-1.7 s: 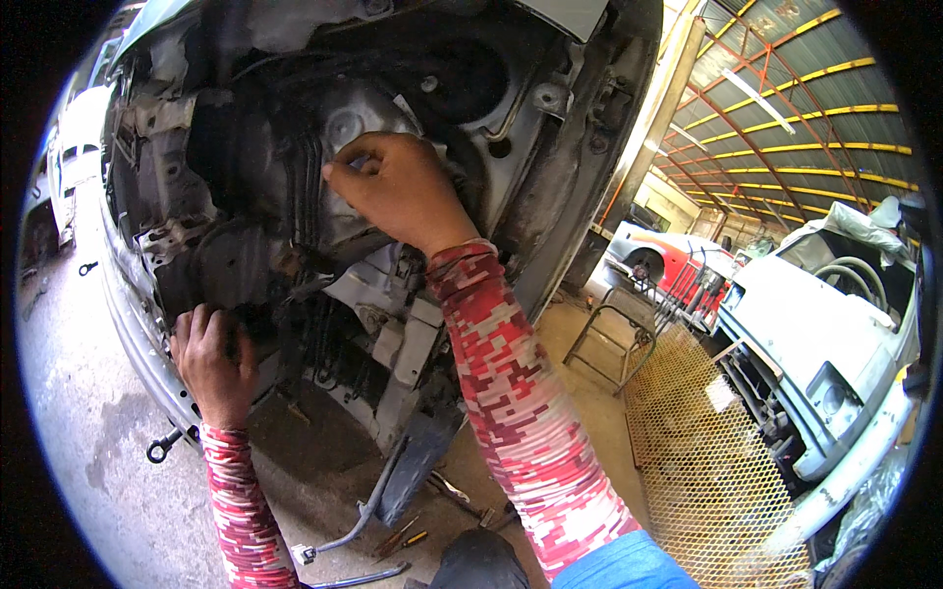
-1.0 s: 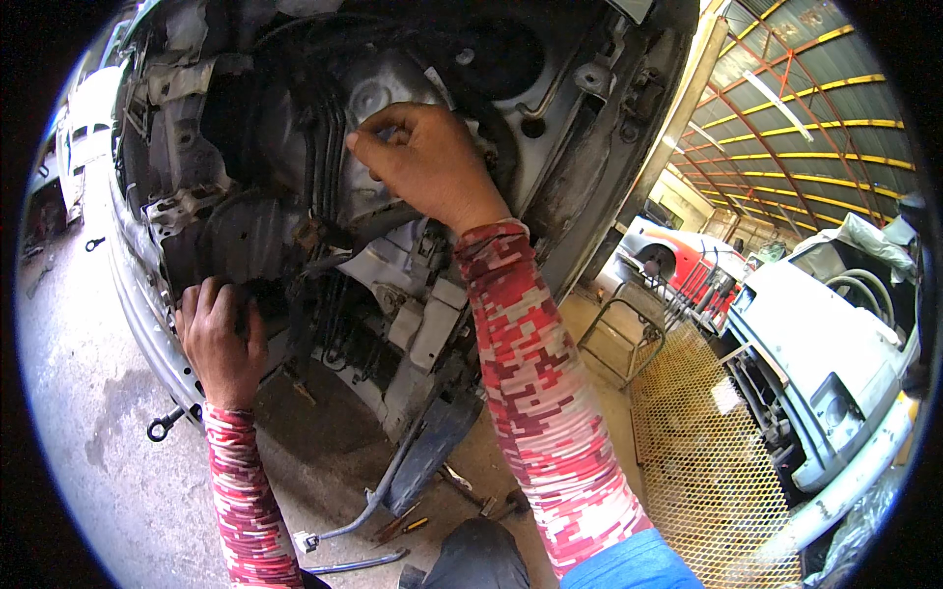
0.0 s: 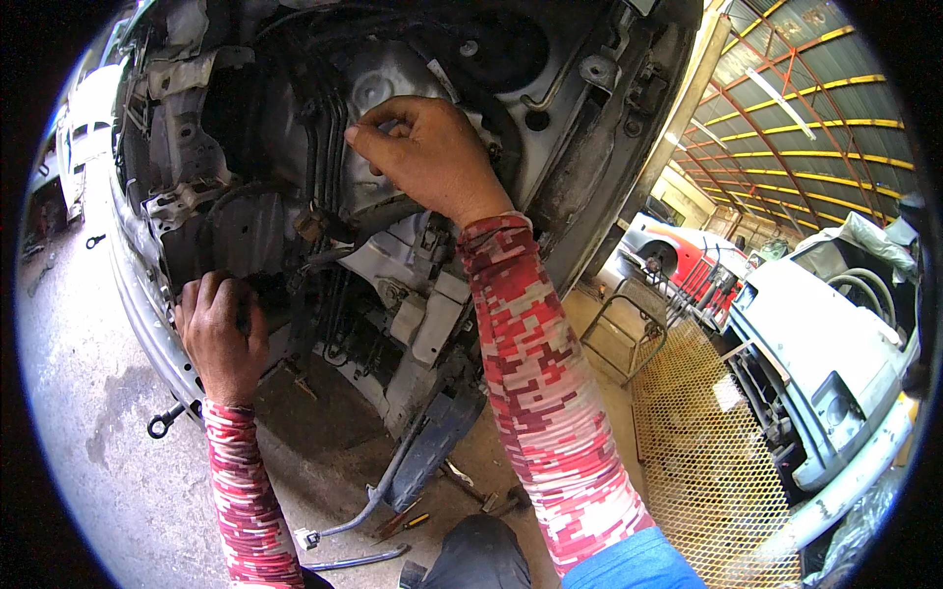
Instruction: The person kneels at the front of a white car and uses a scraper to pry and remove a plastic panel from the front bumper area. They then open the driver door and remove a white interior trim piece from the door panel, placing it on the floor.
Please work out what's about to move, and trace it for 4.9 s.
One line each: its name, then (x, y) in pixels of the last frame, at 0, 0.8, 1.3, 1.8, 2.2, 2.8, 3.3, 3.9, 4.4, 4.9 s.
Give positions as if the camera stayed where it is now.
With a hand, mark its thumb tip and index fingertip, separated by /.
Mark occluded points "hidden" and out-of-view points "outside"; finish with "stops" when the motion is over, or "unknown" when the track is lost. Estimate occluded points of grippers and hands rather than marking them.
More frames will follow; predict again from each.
left hand: (244, 299)/(235, 288) (245, 299)/(236, 288) (245, 296)/(235, 288) (241, 298)/(229, 288) (236, 303)/(225, 288) (225, 321)/(216, 292) (229, 322)/(220, 288) (220, 326)/(212, 286) stops
right hand: (356, 137)/(370, 135) (355, 141)/(370, 140) (352, 141)/(368, 136) (350, 143)/(365, 143) (346, 143)/(363, 144) (336, 145)/(350, 146) (331, 152)/(344, 149) (319, 147)/(338, 142) (312, 143)/(325, 141) (313, 141)/(328, 140)

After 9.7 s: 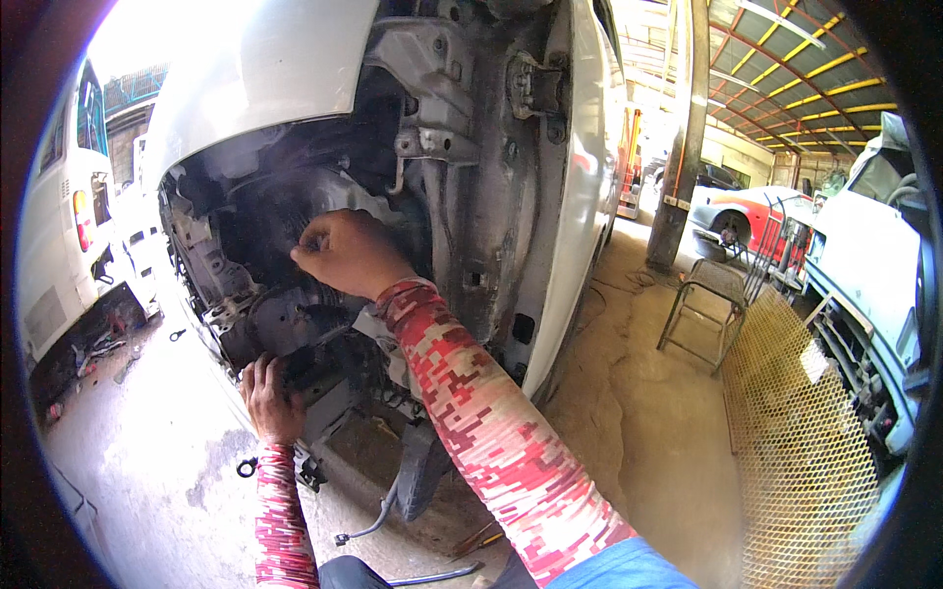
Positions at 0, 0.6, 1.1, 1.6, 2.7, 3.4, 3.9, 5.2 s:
left hand: (287, 393)/(273, 360) (288, 387)/(278, 361) (311, 379)/(296, 352) (299, 386)/(284, 357) (286, 381)/(274, 356) (282, 377)/(269, 353) stops
right hand: (298, 254)/(312, 247) (294, 256)/(309, 247) (394, 318)/(376, 283) (510, 251)/(571, 211) (533, 280)/(580, 224) (519, 283)/(572, 224) stops

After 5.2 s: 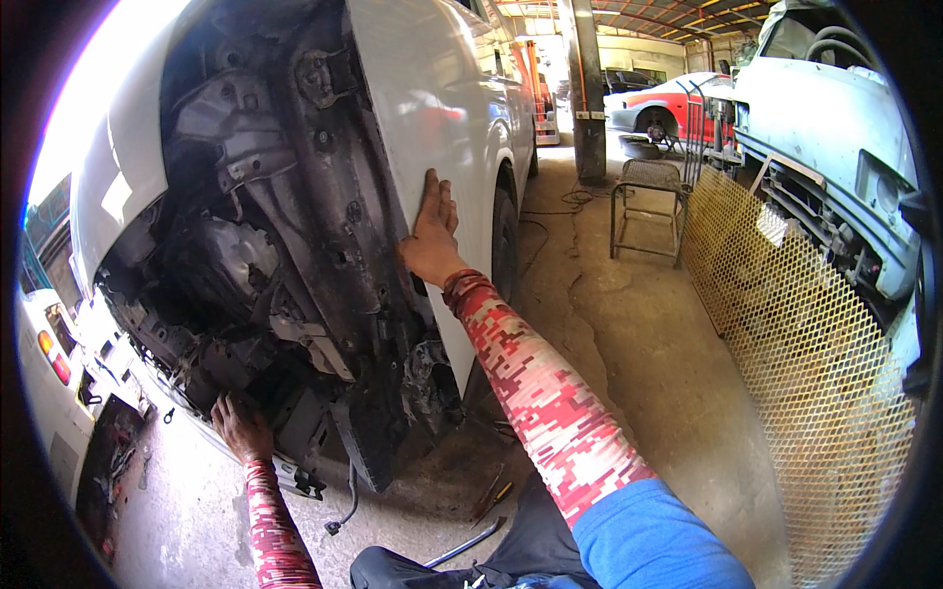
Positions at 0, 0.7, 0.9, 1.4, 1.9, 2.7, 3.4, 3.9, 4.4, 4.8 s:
left hand: (249, 410)/(230, 391) (248, 409)/(230, 391) (247, 408)/(229, 390) (247, 406)/(230, 390) (248, 409)/(230, 392) (245, 399)/(229, 386) (221, 390)/(215, 371) (226, 386)/(222, 377) stops
right hand: (408, 244)/(437, 174) (408, 243)/(433, 170) (407, 242)/(434, 169) (407, 241)/(433, 169) (412, 237)/(439, 167) (428, 211)/(448, 146) (494, 382)/(506, 343) (479, 467)/(473, 453) (495, 501)/(486, 489) (507, 575)/(503, 571)

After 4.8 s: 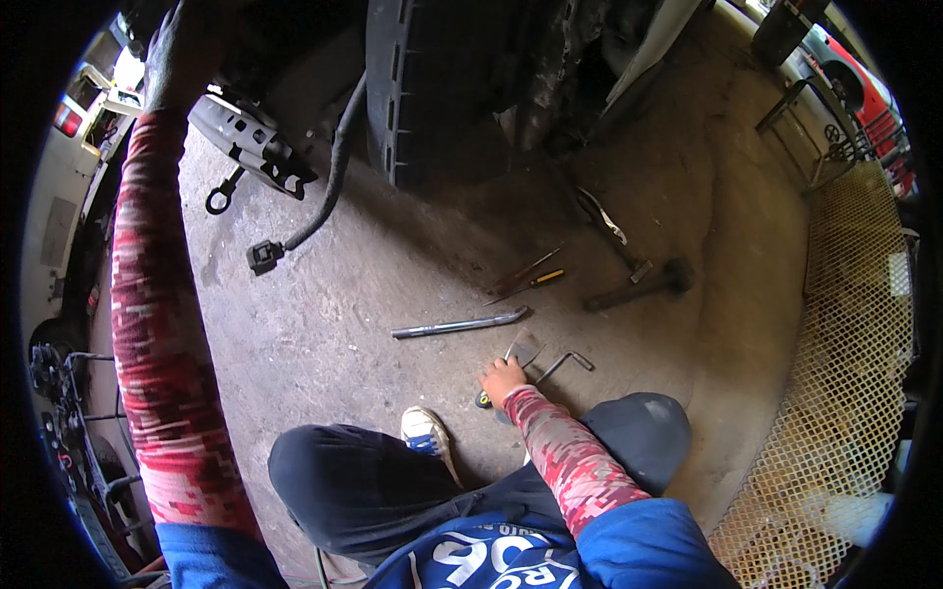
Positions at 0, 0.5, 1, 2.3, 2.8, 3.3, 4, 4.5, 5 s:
scraper with black and yellow handle: (510, 368) (522, 379) (511, 293) (414, 270) (411, 273) (418, 275) (416, 290) stops
left hand: (215, 19)/outside (216, 17)/outside (204, 126)/(191, 99) (394, 245)/(395, 261) (341, 218)/(380, 237) (393, 245)/(409, 261) (410, 258)/(409, 272) (395, 254)/(405, 272) (390, 275)/(394, 286)
right hand: (491, 385)/(488, 378) (496, 378)/(494, 372) (521, 266)/(524, 245) (527, 267)/(519, 269) (467, 309)/(477, 289) (471, 309)/(475, 297) (480, 325)/(478, 294) (485, 318)/(479, 284) (486, 322)/(480, 284)

